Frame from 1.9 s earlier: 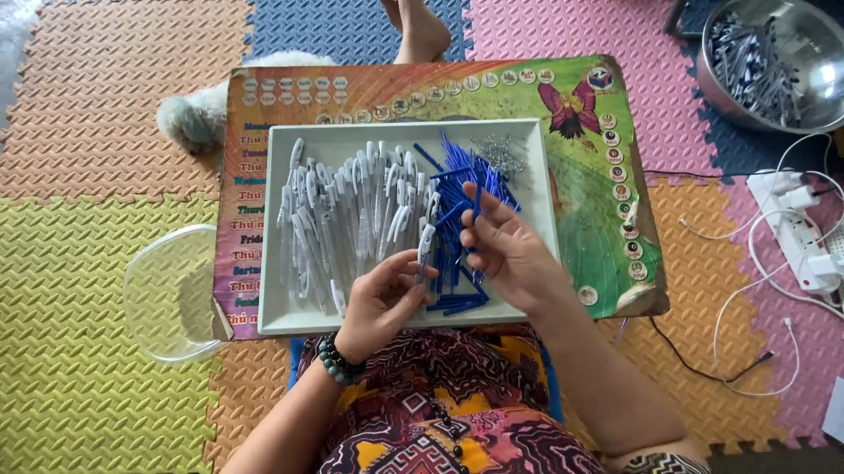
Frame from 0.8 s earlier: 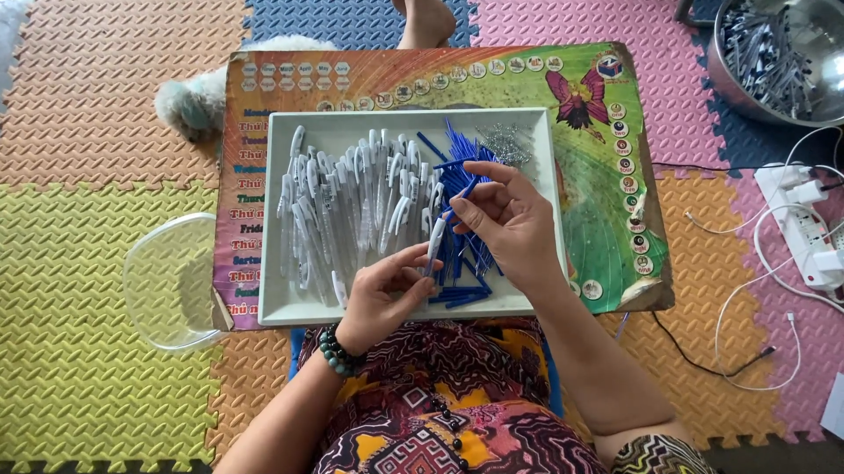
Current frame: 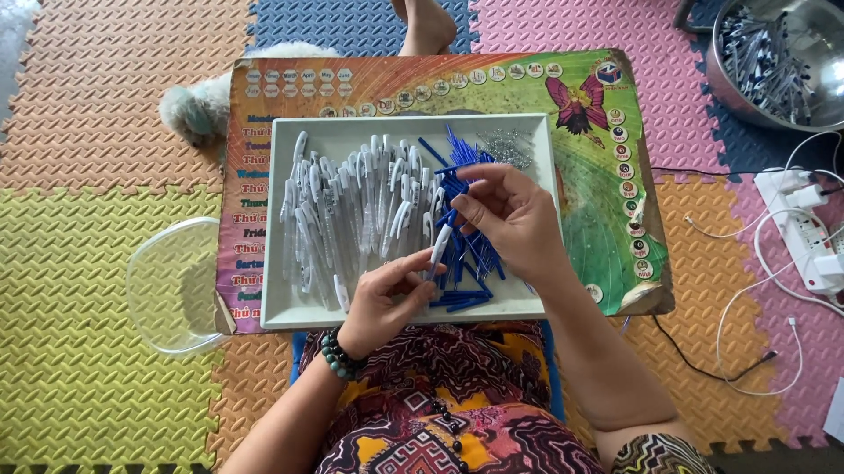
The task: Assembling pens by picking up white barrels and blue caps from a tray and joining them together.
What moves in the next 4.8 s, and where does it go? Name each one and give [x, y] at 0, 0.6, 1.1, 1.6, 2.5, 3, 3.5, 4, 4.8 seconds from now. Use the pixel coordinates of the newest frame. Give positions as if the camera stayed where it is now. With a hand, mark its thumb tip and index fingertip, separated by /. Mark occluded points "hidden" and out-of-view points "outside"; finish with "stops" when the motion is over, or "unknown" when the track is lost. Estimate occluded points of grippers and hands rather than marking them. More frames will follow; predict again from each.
left hand: [430, 286]/[433, 246] [428, 284]/[433, 246] [427, 285]/[433, 248] [424, 283]/[430, 246] [426, 283]/[433, 248] [425, 282]/[430, 245] [421, 279]/[430, 246] [420, 277]/[428, 245] [412, 279]/[417, 230]
right hand: [459, 202]/[458, 172] [464, 201]/[462, 191] [464, 206]/[456, 202] [454, 216]/[449, 214] [455, 217]/[448, 214] [515, 184]/[516, 179] [514, 193]/[514, 192] [557, 177]/[551, 171] [525, 188]/[529, 171]

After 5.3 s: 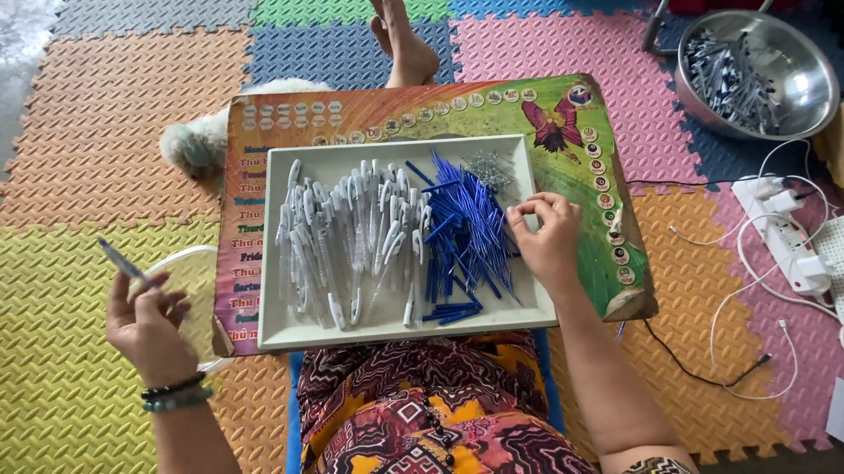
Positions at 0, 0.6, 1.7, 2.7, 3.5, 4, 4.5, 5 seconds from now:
white pen barrel: [127, 266] [162, 294] hidden hidden hidden hidden hidden hidden
white pen barrel: hidden hidden [356, 277] [408, 259] [428, 279] [429, 269] [395, 255] [402, 261]
blue ink refill: hidden hidden [524, 219] [514, 210] [475, 224] hidden hidden hidden
left hand: [152, 290]/[122, 262] [177, 309]/[157, 299] [358, 295]/[345, 276] [416, 279]/[409, 251] [429, 290]/[434, 259] [425, 287]/[433, 250] [396, 275]/[395, 243] [402, 282]/[398, 251]
right hand: [510, 212]/[517, 217] [515, 207]/[520, 208] [543, 200]/[541, 198] [547, 184]/[552, 171] [497, 207]/[501, 190] [490, 224]/[478, 210] [527, 203]/[529, 200] [524, 214]/[528, 205]

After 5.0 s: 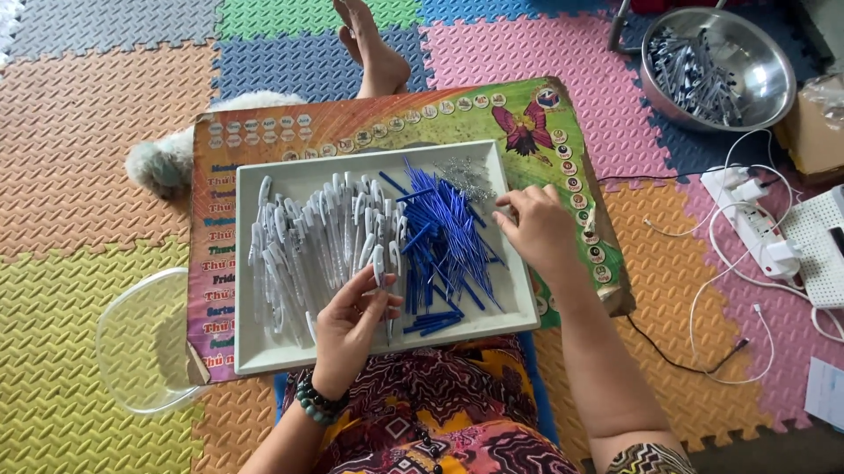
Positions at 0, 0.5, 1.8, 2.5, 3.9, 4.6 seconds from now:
white pen barrel: [380, 273] [376, 271] [426, 287] [426, 285] [396, 301] [402, 313]
white pen barrel: [394, 287] [394, 287] hidden hidden [388, 278] [412, 289]
left hand: [380, 294]/[375, 262] [376, 292]/[371, 261] [431, 270]/[435, 240] [417, 302]/[422, 270] [397, 330]/[397, 299] [404, 333]/[408, 305]
right hand: [499, 219]/[504, 210] [493, 215]/[496, 210] [497, 215]/[501, 203] [464, 250]/[460, 237] [487, 224]/[484, 184] [471, 226]/[468, 208]

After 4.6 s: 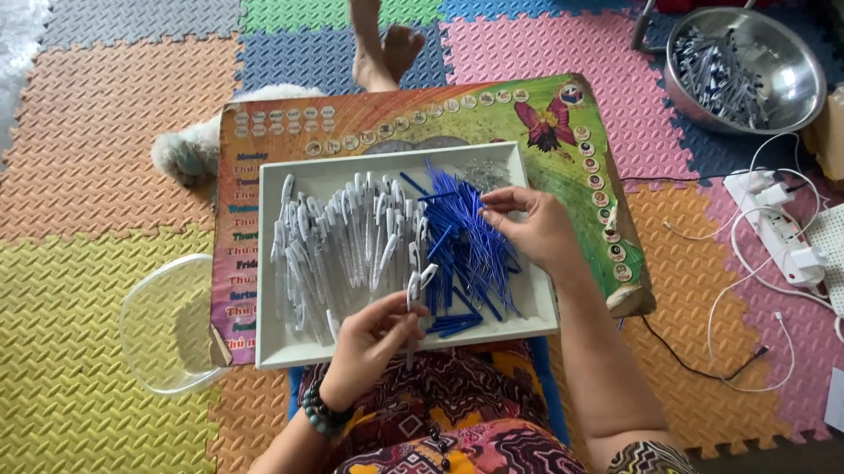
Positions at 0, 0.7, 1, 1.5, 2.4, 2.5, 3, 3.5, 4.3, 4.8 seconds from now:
white pen barrel: [413, 305] [421, 296] stops
blue ink refill: [477, 226] [456, 226] [455, 226] [439, 235] hidden hidden hidden hidden hidden hidden
blue pen tube: hidden hidden hidden hidden [449, 217] [447, 221] [436, 248] [437, 259] hidden hidden
left hand: [414, 325]/[418, 298] [420, 312]/[423, 285] [420, 311]/[425, 285] [419, 308]/[423, 281] [415, 310]/[414, 270] [422, 315]/[421, 276] [418, 314]/[420, 279] [416, 314]/[423, 279] [407, 312]/[416, 279] [408, 315]/[419, 284]
right hand: [484, 220]/[482, 202] [463, 216]/[478, 182] [465, 214]/[478, 183] [443, 229]/[451, 203] [444, 234]/[449, 208] [446, 231]/[447, 204] [442, 235]/[441, 221] [440, 245]/[447, 235] [444, 253]/[443, 254] [444, 252]/[442, 257]

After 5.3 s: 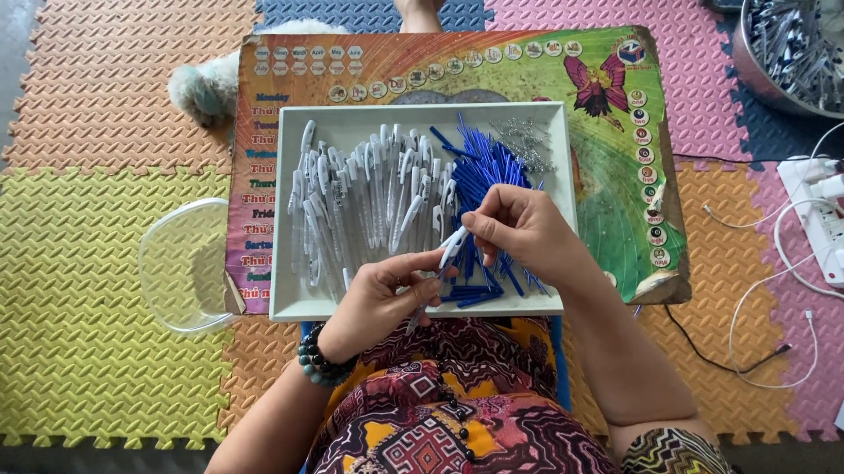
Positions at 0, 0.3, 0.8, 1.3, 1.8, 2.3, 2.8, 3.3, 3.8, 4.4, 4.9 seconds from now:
left hand: [435, 282]/[444, 248] [433, 283]/[441, 249] [437, 288]/[449, 255] [435, 296]/[450, 265] [438, 290]/[450, 256] stops

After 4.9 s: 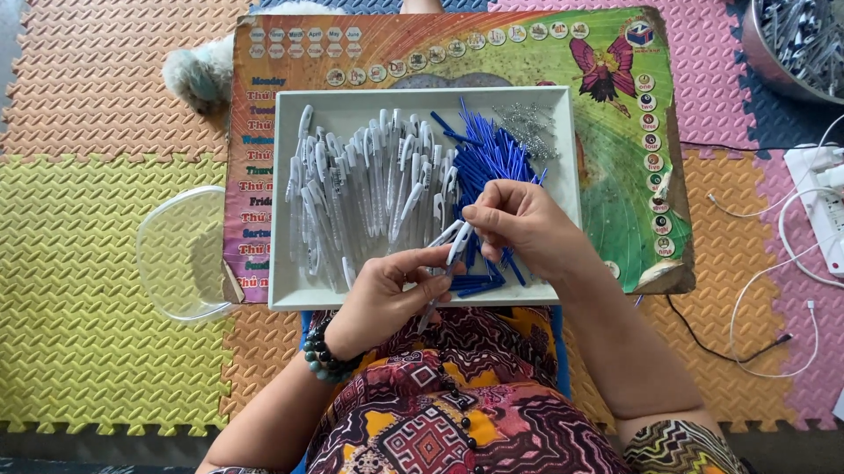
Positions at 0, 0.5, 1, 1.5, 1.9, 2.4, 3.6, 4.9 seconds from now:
white pen barrel: [452, 257] [450, 253] [454, 246] [455, 238] [454, 240] [447, 238] [431, 222] hidden
white pen barrel: [440, 240] [442, 240] hidden hidden hidden [454, 236] [447, 241] [431, 256]
left hand: [444, 280]/[451, 246] [443, 276]/[452, 243] [445, 268]/[453, 237] [453, 257]/[459, 226] [450, 260]/[456, 229] [443, 256]/[450, 229] [420, 229]/[437, 212] [192, 198]/[166, 174]
right hand: [471, 212]/[488, 224] [471, 201]/[480, 216] [480, 196]/[480, 203] [476, 188]/[477, 195] [473, 187]/[474, 193] [479, 165]/[467, 169] [462, 199]/[444, 189] [537, 128]/[532, 123]

